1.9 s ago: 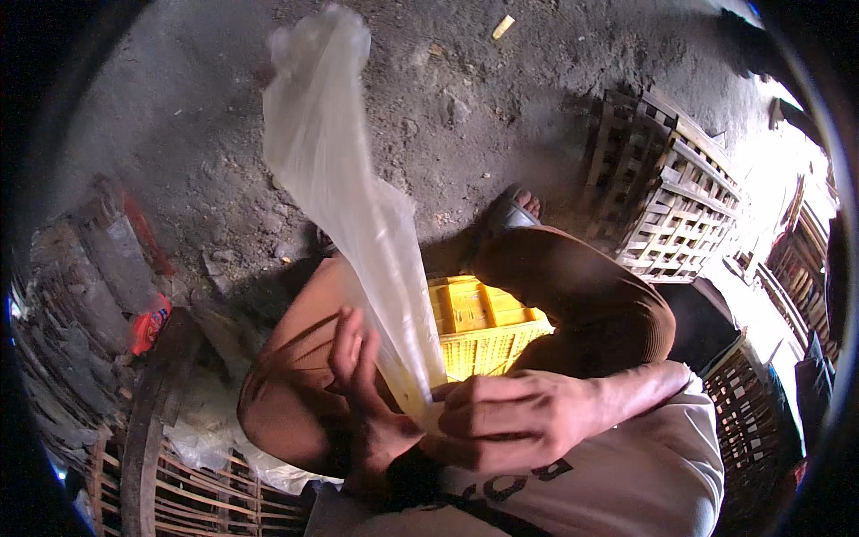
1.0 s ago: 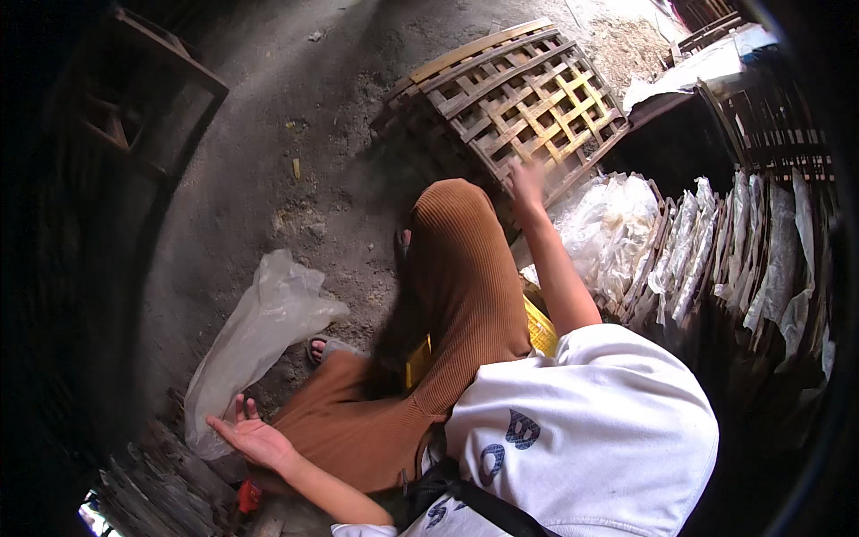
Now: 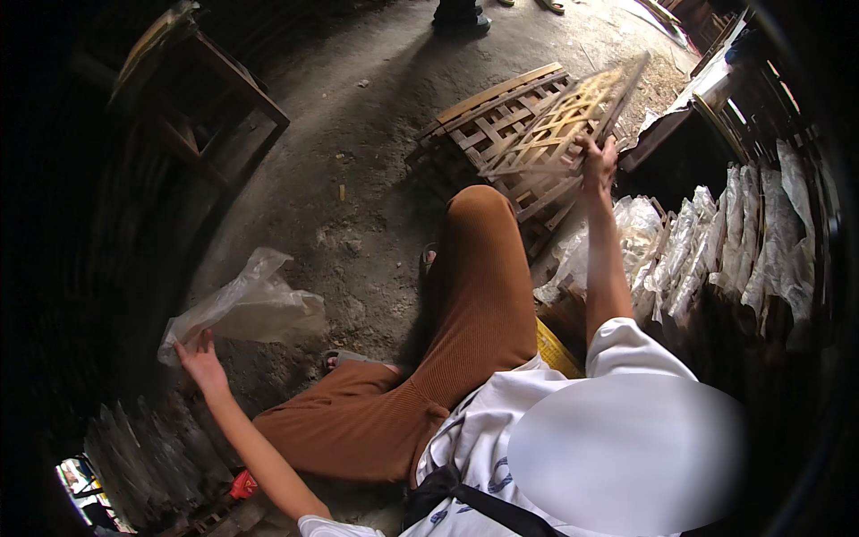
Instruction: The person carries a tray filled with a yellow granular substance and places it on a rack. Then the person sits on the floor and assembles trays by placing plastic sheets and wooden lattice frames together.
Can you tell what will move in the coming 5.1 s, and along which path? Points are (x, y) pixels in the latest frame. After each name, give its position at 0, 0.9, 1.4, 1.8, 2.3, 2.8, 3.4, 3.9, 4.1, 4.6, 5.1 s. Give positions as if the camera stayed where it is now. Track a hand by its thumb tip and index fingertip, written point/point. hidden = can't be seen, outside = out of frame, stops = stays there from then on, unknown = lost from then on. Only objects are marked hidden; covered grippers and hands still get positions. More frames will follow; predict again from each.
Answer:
translucent plastic sheet: (248, 306) (274, 377) (332, 389) (318, 377) (309, 379) (284, 397) (237, 384) (207, 413) (205, 419) (214, 416) (208, 389)
stained woven bamboo lattice frame: (570, 121) (266, 192) (215, 244) (251, 254) (260, 246) (231, 231) (267, 168) (273, 210) (281, 217) (309, 260) (338, 271)
left hand: (175, 342)/(184, 327) (229, 334)/(220, 312) (295, 318)/(275, 302) (253, 337)/(244, 297) (240, 348)/(234, 299) (232, 361)/(213, 309) (160, 429)/(159, 424) (163, 447)/(166, 444) (162, 445)/(165, 441) (166, 434)/(166, 433) (166, 400)/(160, 403)
right hand: (585, 140)/(588, 139) (317, 265)/(297, 238) (314, 327)/(296, 316) (308, 263)/(293, 235) (349, 180)/(372, 186) (339, 175)/(361, 192) (353, 167)/(365, 186) (344, 205)/(359, 222) (354, 213)/(359, 228) (368, 244)/(378, 259) (396, 267)/(411, 272)

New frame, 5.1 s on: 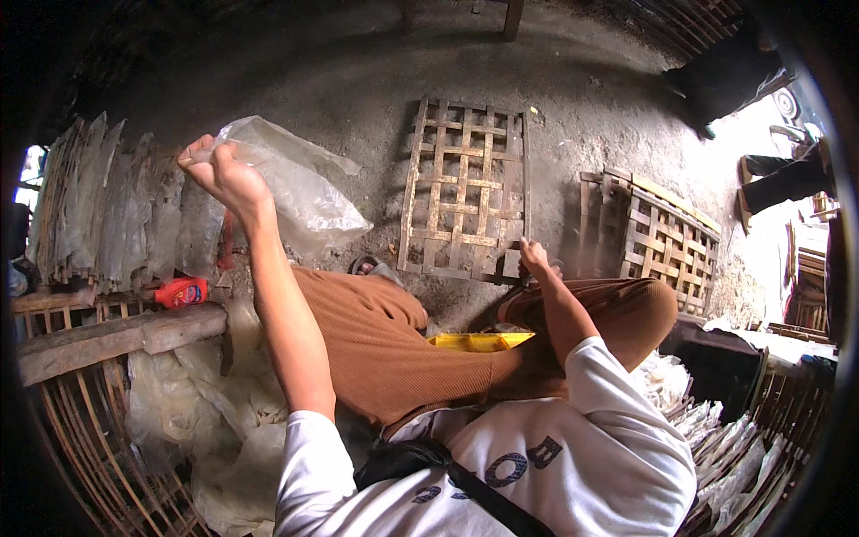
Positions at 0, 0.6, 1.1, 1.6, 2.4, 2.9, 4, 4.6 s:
translucent plastic sheet: (293, 185) (357, 171) (426, 167) (459, 195) (477, 185) (487, 180) (454, 163) (449, 162)
stained woven bamboo lattice frame: (464, 188) (463, 179) (501, 185) (507, 201) stops
left hand: (221, 150)/(206, 147) (282, 98)/(283, 102) (362, 58)/(349, 63) (427, 74)/(407, 72) (457, 84)/(436, 76) (419, 87)/(397, 79) (390, 99)/(366, 90) (402, 99)/(376, 85)
right hand: (519, 235)/(521, 248) (519, 238)/(529, 221) (545, 242)/(556, 223) (719, 367)/(746, 350) unknown

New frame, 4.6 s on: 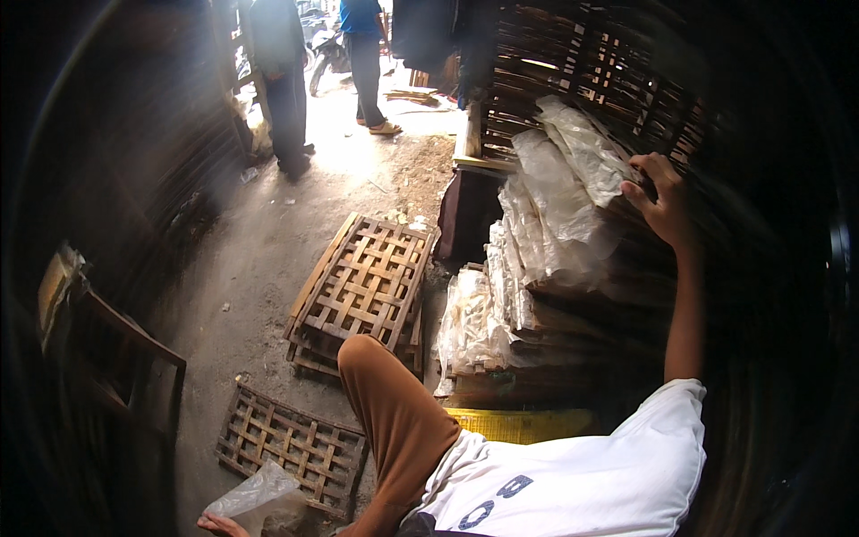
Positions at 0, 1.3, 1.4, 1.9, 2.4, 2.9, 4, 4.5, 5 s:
translucent plastic sheet: (258, 494) (276, 529) (272, 529) (249, 500) (221, 433) (229, 448) (187, 484) (283, 503) (249, 494)
left hand: (209, 510)/(199, 516) (233, 505)/(227, 507) (215, 513)/(211, 516) (175, 496)/(176, 490) (202, 446)/(182, 425) (177, 499)/(168, 477) outside/(168, 534) (282, 535)/outside outside/(214, 532)
right hand: (626, 182)/(634, 163) (255, 459)/(247, 455) (259, 441)/(253, 441) (252, 451)/(243, 434) (245, 464)/(229, 407) (261, 405)/(254, 402) (204, 401)/(191, 405) (323, 453)/(326, 452) (219, 403)/(218, 406)

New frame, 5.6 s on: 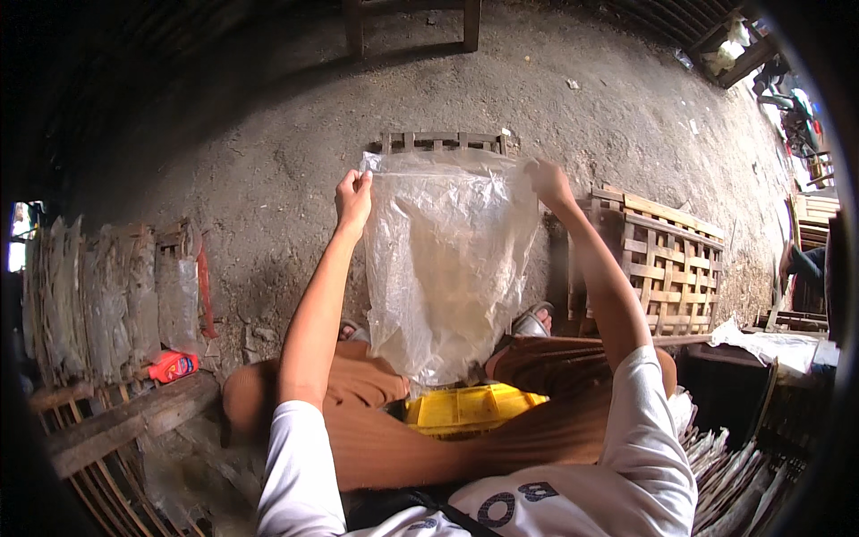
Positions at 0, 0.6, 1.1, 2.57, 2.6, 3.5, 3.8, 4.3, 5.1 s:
translucent plastic sheet: (446, 258) (450, 233) (447, 231) (445, 226) (448, 225) (447, 239) stops
grey-brown woven bamboo lattice frame: (671, 275) (671, 275) (671, 275) (671, 275) (671, 275) (712, 256) (698, 178) (398, 179) (470, 218)
left hand: (370, 166)/(365, 182) (388, 136)/(383, 148) (397, 235)/(379, 231) (452, 309)/(455, 282) (455, 309)/(457, 282) (540, 317)/(536, 283) (604, 365)/(618, 318) (429, 329)/(433, 260) (399, 283)/(396, 283)
right hand: (533, 165)/(534, 158) (499, 145)/(510, 132) (517, 228)/(533, 218) (549, 283)/(561, 265) (573, 276)/(590, 264) (708, 277)/(700, 280) (697, 322)/(688, 315) (532, 333)/(546, 310) (550, 269)/(550, 288)

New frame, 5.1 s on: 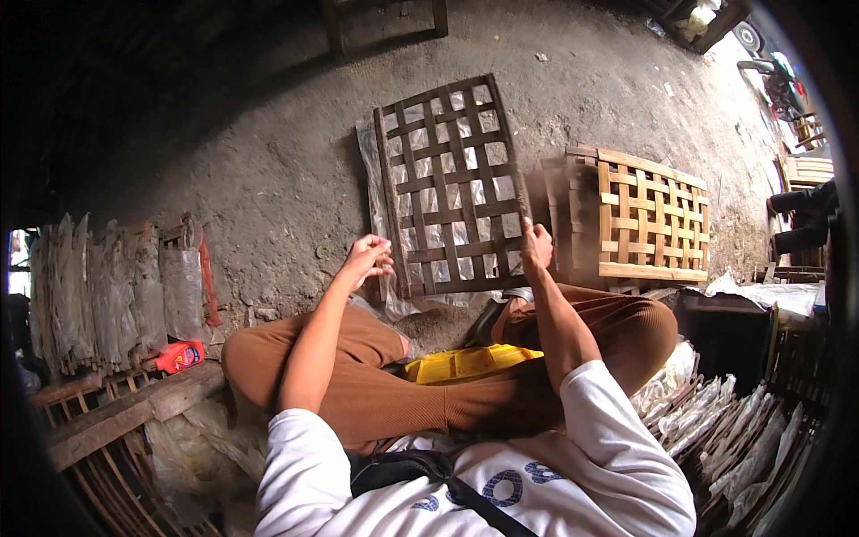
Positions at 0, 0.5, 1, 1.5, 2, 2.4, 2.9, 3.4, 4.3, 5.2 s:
grey-brown woven bamboo lattice frame: (450, 188) (436, 199) (429, 199) (427, 202) (436, 201) (428, 203) (424, 203) (429, 199) stops
left hand: (385, 243)/(384, 245) (380, 248)/(375, 245) (383, 253)/(375, 248) (385, 246)/(358, 238) (385, 249)/(369, 238) (370, 271)/(369, 247) (371, 259)/(367, 246) (378, 250)/(359, 235) (377, 256)/(357, 230) (380, 249)/(359, 227)
right hand: (526, 218)/(529, 238) (514, 223)/(513, 239) (503, 226)/(507, 228) (498, 228)/(501, 227) (504, 225)/(508, 224) (500, 225)/(504, 226) (497, 226)/(501, 227) (490, 235)/(500, 232) (491, 240)/(499, 235) (494, 230)/(497, 224)

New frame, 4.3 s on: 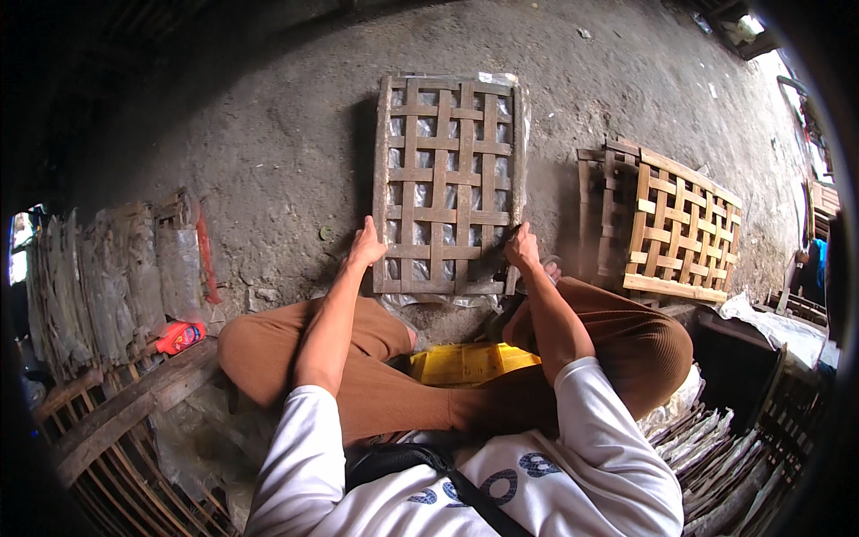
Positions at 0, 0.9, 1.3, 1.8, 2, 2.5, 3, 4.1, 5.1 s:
grey-brown woven bamboo lattice frame: (448, 183) (447, 177) (452, 188) (444, 186) (450, 189) (439, 189) (440, 244) (448, 260) (448, 260)
translucent plastic sheet: hidden hidden hidden hidden hidden hidden hidden (241, 520) outside
left hand: (386, 246)/(365, 215) (390, 238)/(368, 211) (396, 247)/(376, 219) (387, 248)/(371, 223) (393, 253)/(377, 227) (393, 252)/(375, 226) (396, 273)/(373, 227) outside unknown
right hand: (513, 238)/(522, 232) (518, 227)/(522, 221) (522, 231)/(524, 223) (517, 236)/(521, 228) (519, 237)/(524, 229) (516, 244)/(522, 228) (495, 238)/(511, 210) (489, 242)/(491, 221) (489, 238)/(492, 214)

